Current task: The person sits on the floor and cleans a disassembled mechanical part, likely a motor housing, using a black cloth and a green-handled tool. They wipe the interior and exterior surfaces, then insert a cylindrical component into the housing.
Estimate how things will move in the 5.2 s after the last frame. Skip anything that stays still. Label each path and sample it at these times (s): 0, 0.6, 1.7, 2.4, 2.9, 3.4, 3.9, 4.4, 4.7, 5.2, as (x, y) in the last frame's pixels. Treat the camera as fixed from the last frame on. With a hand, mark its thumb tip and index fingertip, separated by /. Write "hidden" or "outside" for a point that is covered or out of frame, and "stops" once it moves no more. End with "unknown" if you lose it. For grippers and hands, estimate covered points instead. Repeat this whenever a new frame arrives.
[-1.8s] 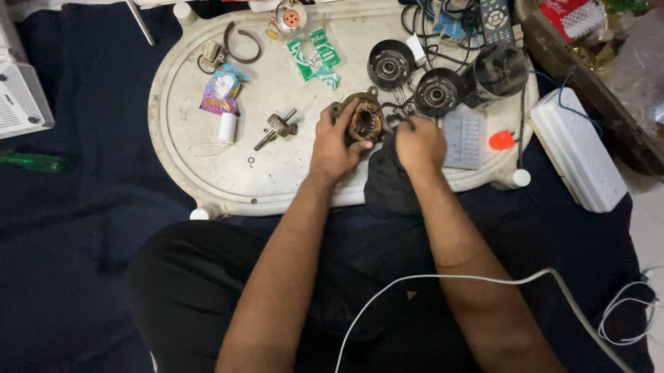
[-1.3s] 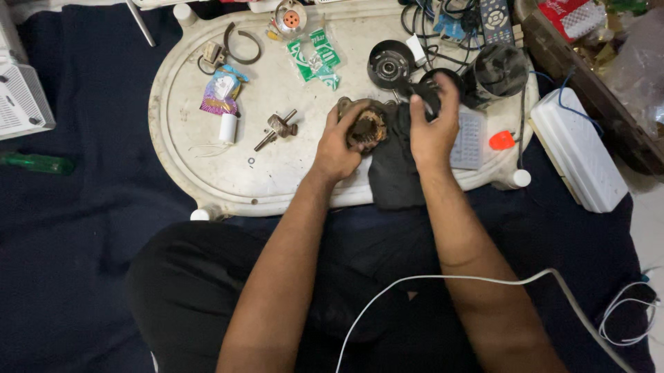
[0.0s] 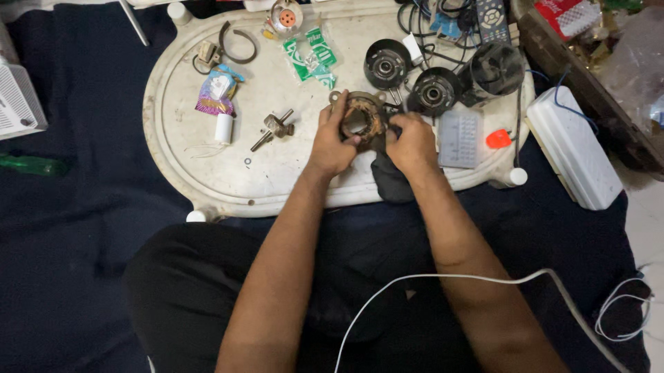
round metal motor housing with copper coils: (360, 119) (353, 113) (354, 111) (354, 109) (353, 106) (354, 106) (354, 104) (353, 106) (365, 118) (363, 117)
black cloth: (392, 171) (399, 148) (380, 152) (382, 157) (383, 157) (381, 159) (377, 163) (396, 138) (430, 134) (400, 160)
left hand: (357, 140)/(345, 88) (356, 127)/(335, 94) (353, 135)/(335, 95) (367, 132)/(354, 88) (365, 133)/(355, 90) (367, 131)/(355, 89) (368, 124)/(352, 86) (364, 124)/(351, 88) (362, 139)/(373, 102) (370, 125)/(337, 99)
right hand: (389, 133)/(391, 121) (417, 121)/(427, 95) (397, 126)/(398, 102) (381, 124)/(388, 119) (381, 116)/(393, 108) (382, 112)/(392, 110) (377, 119)/(388, 120) (438, 80)/(440, 86) (491, 75)/(500, 69) (392, 119)/(397, 108)

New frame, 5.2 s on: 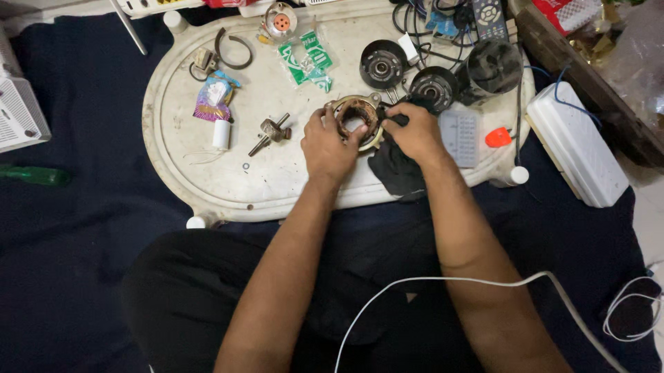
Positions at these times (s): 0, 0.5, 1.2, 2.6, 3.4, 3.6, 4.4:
round metal motor housing with copper coils: (357, 121) (359, 128) (350, 118) (353, 133) (355, 145) (361, 144) (352, 131)
black cloth: (395, 164) (394, 163) (385, 163) (379, 139) (405, 155) (413, 143) (463, 96)
left hand: (363, 129)/(330, 105) (342, 130)/(342, 112) (363, 138)/(322, 88) (356, 140)/(335, 92) (339, 138)/(337, 113) (344, 171)/(337, 140) (361, 164)/(360, 143)
right hand: (386, 123)/(391, 112) (386, 107)/(392, 99) (375, 106)/(378, 97) (374, 130)/(359, 113) (402, 145)/(411, 108) (416, 154)/(415, 123) (487, 101)/(490, 74)

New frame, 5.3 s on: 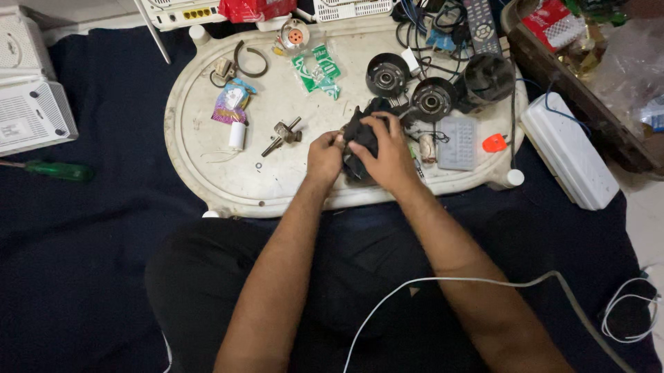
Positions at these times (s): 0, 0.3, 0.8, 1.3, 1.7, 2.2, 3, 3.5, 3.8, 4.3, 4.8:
round metal motor housing with copper coils: (354, 155) (356, 145) (357, 150) (365, 156) (364, 160) (364, 163) (366, 164) (354, 160) (356, 161) (355, 160) (351, 155)
black cloth: (365, 137) (394, 129) (388, 125) (377, 117) (392, 125) (382, 141) (427, 122) (379, 143) (384, 159) (395, 170) (397, 141)
left hand: (342, 137)/(346, 136) (344, 137)/(348, 136) (347, 137)/(349, 126) (354, 143)/(359, 135) (352, 145)/(359, 137) (354, 148)/(359, 141) (355, 150)/(361, 142) (339, 144)/(346, 135) (342, 146)/(348, 136) (339, 144)/(345, 135) (330, 139)/(333, 128)
right hand: (357, 146)/(367, 125) (402, 115)/(412, 105) (402, 139)/(381, 123) (375, 133)/(370, 110) (391, 124)/(394, 102) (373, 139)/(375, 123) (439, 110)/(445, 97) (375, 141)/(370, 133) (384, 149)/(375, 141) (393, 147)/(392, 146) (398, 129)/(406, 111)

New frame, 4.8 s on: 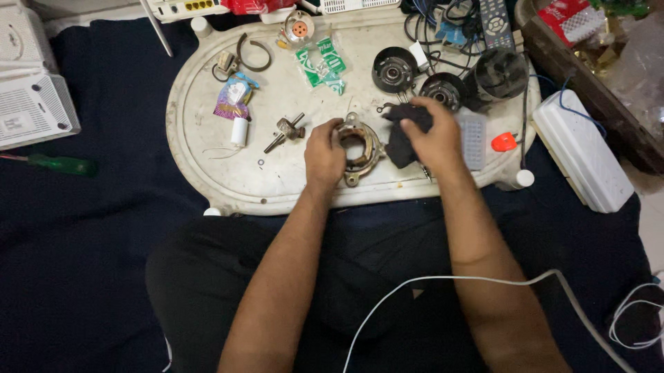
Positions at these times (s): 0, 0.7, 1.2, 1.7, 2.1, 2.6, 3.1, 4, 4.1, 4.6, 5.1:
round metal motor housing with copper coils: (357, 148) (353, 143) (352, 143) (354, 144) (353, 146) (354, 146) (353, 147) (325, 113) (311, 100) (347, 95) (349, 96)
black cloth: (406, 134) (383, 146) (389, 149) (405, 148) (386, 142) (390, 141) (391, 125) (403, 139) (395, 143) (380, 143) (377, 148)
left hand: (336, 131)/(339, 120) (369, 165)/(350, 120) (371, 166)/(351, 121) (375, 165)/(350, 123) (373, 165)/(348, 124) (375, 166)/(348, 124) (375, 164)/(349, 125) (343, 117)/(310, 95) (332, 102)/(294, 79) (363, 117)/(347, 80) (324, 145)/(289, 108)
right hand: (407, 121)/(415, 103) (378, 144)/(376, 126) (384, 143)/(381, 133) (402, 138)/(400, 133) (377, 141)/(380, 124) (381, 135)/(389, 127) (378, 136)/(379, 131) (416, 111)/(422, 108) (403, 117)/(410, 112) (375, 133)/(379, 125) (370, 135)/(374, 129)

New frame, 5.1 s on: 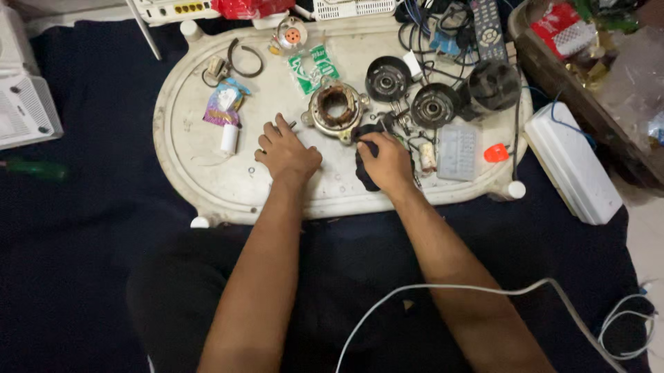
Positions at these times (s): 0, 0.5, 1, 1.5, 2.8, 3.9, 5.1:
black cloth: (366, 157) (358, 167) (353, 159) (363, 157) (374, 165) (356, 149) (358, 165)
metal rotor with shaft: (278, 137) (311, 151) (331, 163) (345, 162) (354, 169) (337, 169) (332, 164)
left hand: (312, 154)/(275, 115) (319, 141)/(310, 125) (334, 143)/(326, 130) (332, 138)/(336, 130) (350, 157)/(352, 145) (345, 163)/(338, 150) (328, 148)/(328, 139)
right hand: (360, 144)/(363, 138) (355, 146)/(356, 136) (348, 174)/(350, 138) (364, 144)/(365, 120) (383, 135)/(372, 141) (357, 155)/(352, 138) (344, 174)/(345, 168)

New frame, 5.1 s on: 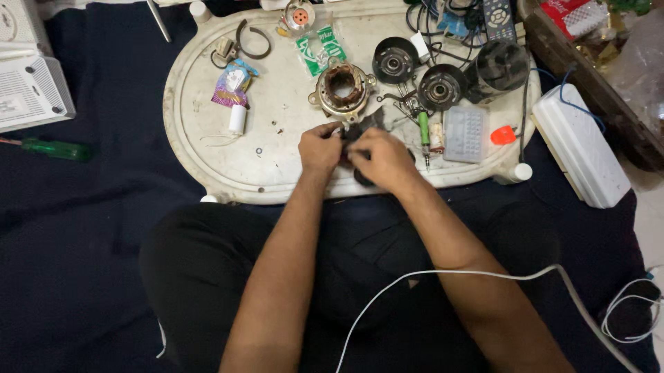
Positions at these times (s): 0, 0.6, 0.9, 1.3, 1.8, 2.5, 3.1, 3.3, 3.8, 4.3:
black cloth: (365, 148) (363, 134) (364, 139) (362, 156) (360, 159) (364, 152) (363, 166) (362, 159) (362, 165) (365, 158)
left hand: (337, 133)/(337, 124) (346, 140)/(347, 128) (347, 137)/(345, 129) (342, 137)/(340, 128) (343, 137)/(345, 128) stops
right hand: (352, 157)/(352, 151) (357, 143)/(357, 121) (364, 140)/(359, 126) (355, 143)/(358, 133) (356, 142)/(363, 135) (356, 138)/(366, 131) (359, 143)/(370, 140) (360, 134)/(371, 132) (356, 137)/(358, 135) (361, 133)/(365, 129)

